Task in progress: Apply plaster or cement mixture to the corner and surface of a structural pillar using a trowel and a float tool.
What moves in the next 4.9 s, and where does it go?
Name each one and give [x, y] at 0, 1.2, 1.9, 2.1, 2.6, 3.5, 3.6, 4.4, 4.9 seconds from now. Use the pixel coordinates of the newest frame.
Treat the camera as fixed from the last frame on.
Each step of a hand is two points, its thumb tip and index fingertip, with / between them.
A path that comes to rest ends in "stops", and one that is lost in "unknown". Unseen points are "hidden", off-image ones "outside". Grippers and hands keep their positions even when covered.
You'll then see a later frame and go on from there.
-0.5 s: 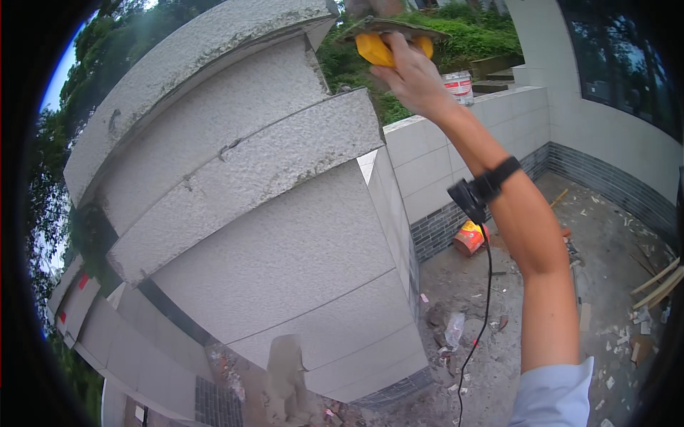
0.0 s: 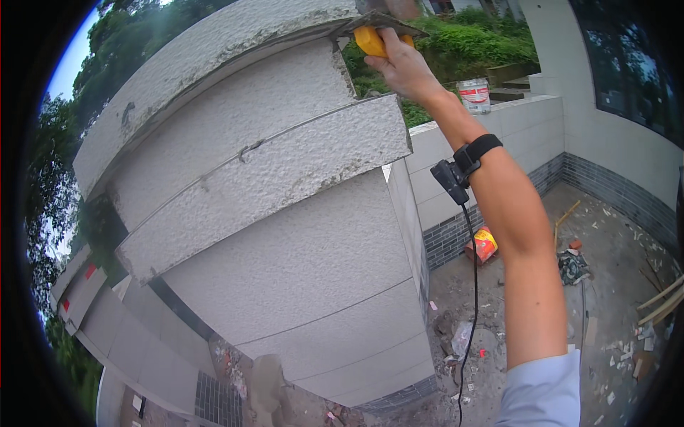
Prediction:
yellow-handled plastering float: [379, 36] [476, 94] [204, 247] [229, 319] [262, 335] [353, 390] [355, 389] [404, 236] [391, 149]
cement-covered metal trowel: [266, 391] [295, 399] [278, 423] outside outside outside [278, 425] [257, 419] [256, 421]
right hand: [369, 58]/[380, 36] [461, 108]/[472, 81] [242, 288]/[192, 244] [255, 344]/[223, 323] [283, 360]/[261, 337] [347, 405]/[359, 386] [348, 400]/[358, 387] [417, 209]/[418, 188] [386, 112]/[392, 108]

